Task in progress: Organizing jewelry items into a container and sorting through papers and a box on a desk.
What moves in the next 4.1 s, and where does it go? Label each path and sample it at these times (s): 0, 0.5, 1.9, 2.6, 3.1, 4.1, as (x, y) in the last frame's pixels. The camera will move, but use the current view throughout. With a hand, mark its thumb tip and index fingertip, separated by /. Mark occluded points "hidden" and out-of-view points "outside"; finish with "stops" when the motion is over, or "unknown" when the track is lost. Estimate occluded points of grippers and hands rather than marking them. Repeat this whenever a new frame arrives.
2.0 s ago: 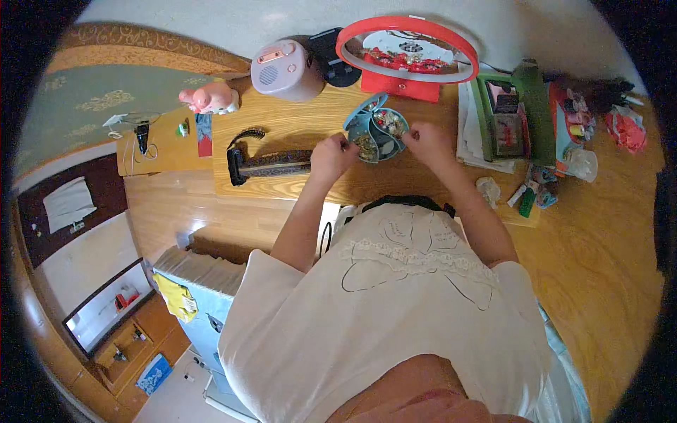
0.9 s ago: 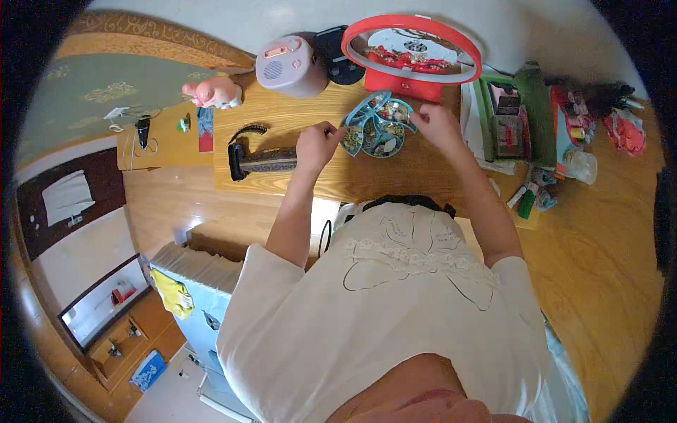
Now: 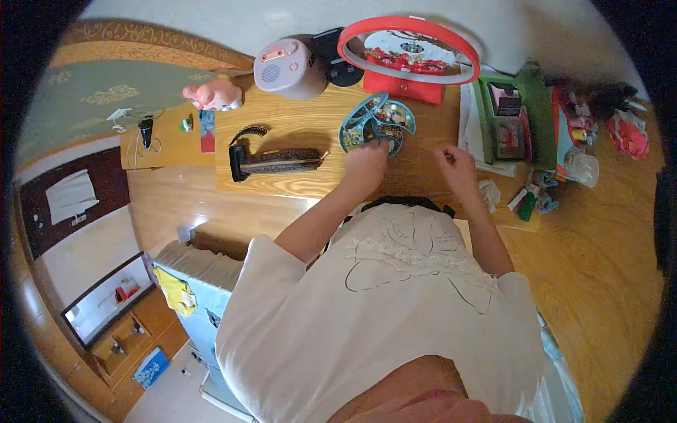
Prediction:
pair of white fan tassel earrings: hidden hidden (379, 130) (362, 135) (390, 133) hidden
left hand: (382, 152)/(380, 150) (379, 145)/(368, 142) (354, 146)/(345, 142) (346, 149)/(337, 144) (368, 140)/(359, 135) (368, 165)/(366, 147)
right hand: (437, 152)/(440, 153) (439, 159)/(442, 162) (394, 131)/(401, 128) (376, 136)/(381, 132) (397, 141)/(396, 135) (385, 148)/(382, 128)

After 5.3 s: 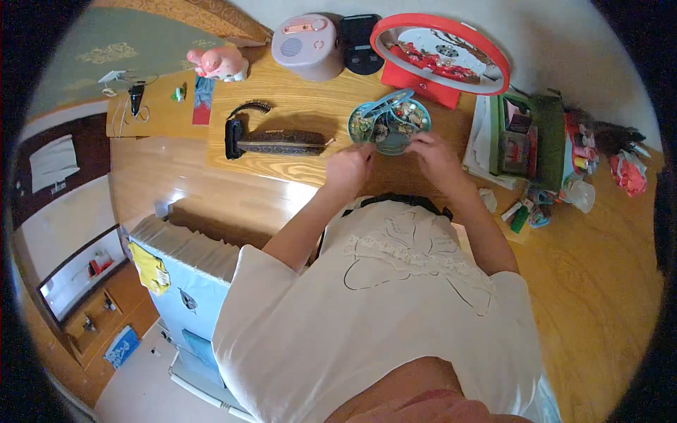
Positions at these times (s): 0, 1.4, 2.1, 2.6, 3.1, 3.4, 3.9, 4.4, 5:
blue tiered jewelry organizer: (389, 123) (390, 119) (396, 121) (392, 119) (399, 119) (395, 119) (397, 119) (413, 128) (413, 128)
pair of white fan tassel earrings: hidden (446, 153) (445, 153) (446, 157) (450, 158) (444, 157) (445, 159) (430, 136) (410, 149)
small dark jewelry piece: hidden hidden hidden hidden hidden hidden hidden (371, 141) (381, 131)
left hand: (373, 156)/(374, 146) (382, 143)/(379, 135) (376, 134)/(372, 130) (379, 134)/(376, 133) (383, 130)/(375, 128) (385, 133)/(378, 131) (382, 129)/(377, 130) (390, 140)/(385, 138) (406, 131)/(403, 133)
right hand: (419, 156)/(409, 150) (442, 157)/(449, 157) (447, 160)/(452, 157) (448, 164)/(453, 162) (452, 166)/(456, 164) (445, 164)/(449, 162) (447, 167)/(450, 164) (427, 140)/(427, 134) (421, 146)/(409, 142)

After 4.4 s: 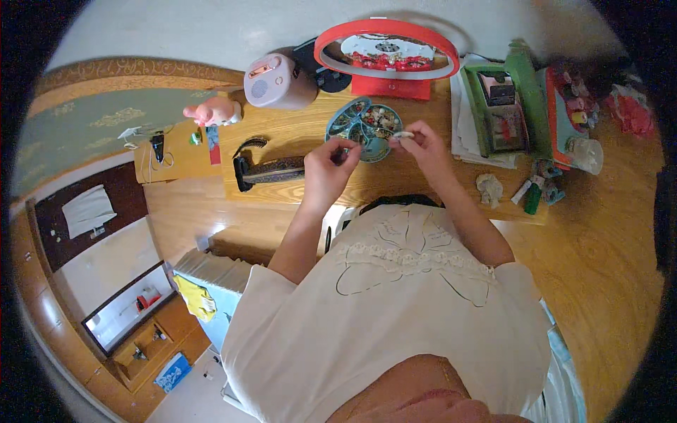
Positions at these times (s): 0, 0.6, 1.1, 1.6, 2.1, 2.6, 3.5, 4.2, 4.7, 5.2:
pair of white fan tassel earrings: (402, 135) (378, 154) (391, 146) (400, 112) (405, 60) (416, 54) (404, 76) (407, 58) (478, 7) (458, 5)
small dark jewelry piece: (338, 155) (342, 145) (360, 156) (344, 121) (340, 61) (354, 42) (368, 98) (368, 28) outside outside
left hand: (356, 150)/(353, 150) (365, 139)/(364, 141) (382, 155)/(380, 151) (373, 120)/(371, 118) (383, 67)/(383, 65) (398, 52)/(396, 56) (395, 99)/(387, 85) (388, 46)/(391, 41) outside outside
right hand: (400, 140)/(399, 134) (386, 149)/(377, 147) (402, 139)/(392, 140) (425, 110)/(426, 108) (434, 37)/(423, 37) (427, 25)/(399, 29) (417, 73)/(412, 73) (440, 53)/(431, 37) outside unknown

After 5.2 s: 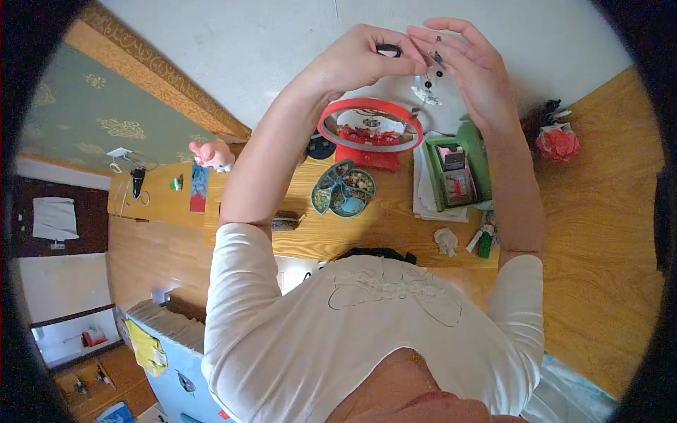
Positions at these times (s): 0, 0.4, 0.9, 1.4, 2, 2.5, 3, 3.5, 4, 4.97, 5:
pair of white fan tassel earrings: (427, 91) (428, 78) (422, 65) (422, 71) (409, 57) (410, 66) (421, 62) (415, 64) (413, 83) (409, 105) (410, 104)
small dark jewelry piece: (388, 50) (385, 55) (375, 47) (372, 50) (359, 37) hidden hidden hidden hidden (371, 112) (373, 110)
left hand: (423, 71)/(421, 70) (418, 71)/(419, 72) (410, 54)/(415, 59) (408, 59)/(414, 60) (398, 51)/(397, 51) (407, 31)/(398, 25) (410, 29)/(398, 27) (416, 29)/(405, 30) (389, 74)/(402, 72) (400, 123)/(405, 121) (400, 122)/(405, 120)
right hand: (439, 41)/(427, 25) (427, 44)/(417, 30) (430, 74)/(411, 69) (429, 80)/(406, 71) (444, 59)/(435, 56) (445, 41)/(454, 45) (441, 35)/(444, 37) (435, 42)/(435, 40) (438, 48)/(433, 47) (431, 78)/(424, 77) (430, 79)/(422, 77)

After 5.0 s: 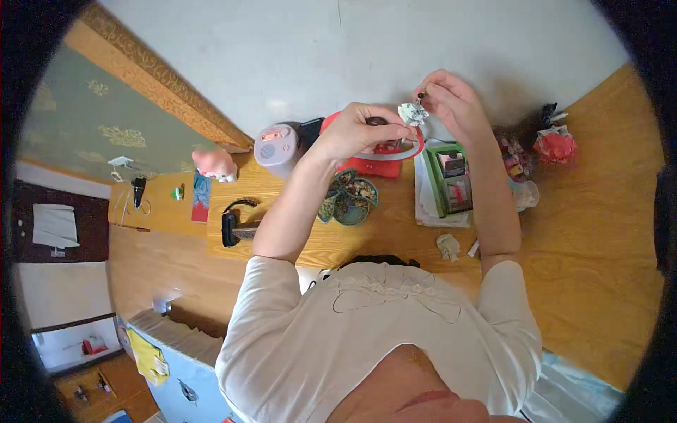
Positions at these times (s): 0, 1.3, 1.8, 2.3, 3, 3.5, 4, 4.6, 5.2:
pair of white fan tassel earrings: (413, 114) (398, 126) (402, 118) (410, 154) (357, 206) (365, 213) (378, 220) (377, 201) (390, 209)
small dark jewelry piece: (377, 121) (378, 101) (379, 102) (388, 144) (289, 205) hidden hidden hidden hidden
left hand: (404, 132)/(408, 130) (404, 107)/(410, 109) (409, 111)/(413, 113) (402, 158)/(404, 155) (306, 200)/(305, 194) (346, 232)/(343, 219) (352, 233)/(347, 213) (351, 230)/(346, 220) (327, 220)/(322, 209)
right hand: (431, 89)/(423, 88) (404, 128)/(403, 120) (417, 125)/(413, 115) (421, 138)/(395, 138) (362, 207)/(356, 206) (368, 214)/(365, 212) (383, 220)/(378, 219) (382, 202)/(377, 201) (395, 211)/(389, 209)

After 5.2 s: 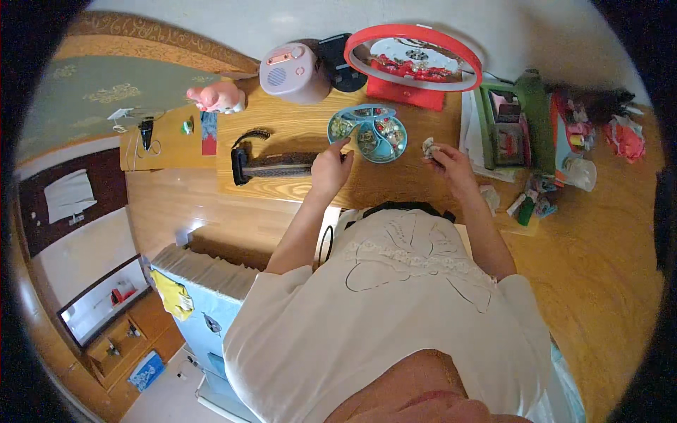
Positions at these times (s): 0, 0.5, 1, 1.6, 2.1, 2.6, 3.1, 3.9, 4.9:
pair of white fan tassel earrings: (429, 148) (388, 168) (406, 146) (408, 143) (426, 145) (427, 167) (425, 168) (436, 169) (437, 172)
left hand: (353, 154)/(347, 141) (372, 167)/(370, 159) (369, 158)/(368, 148) (371, 166)/(373, 149) (368, 169)/(367, 157) (363, 160)/(363, 157) (366, 148)/(365, 146) (369, 135)/(362, 133) (373, 141)/(367, 142)
right hand: (435, 151)/(429, 147) (394, 167)/(389, 166) (411, 147)/(404, 142) (412, 145)/(405, 138) (430, 148)/(423, 141) (433, 169)/(426, 163) (431, 171)/(423, 164) (442, 173)/(435, 166) (442, 175)/(436, 170)

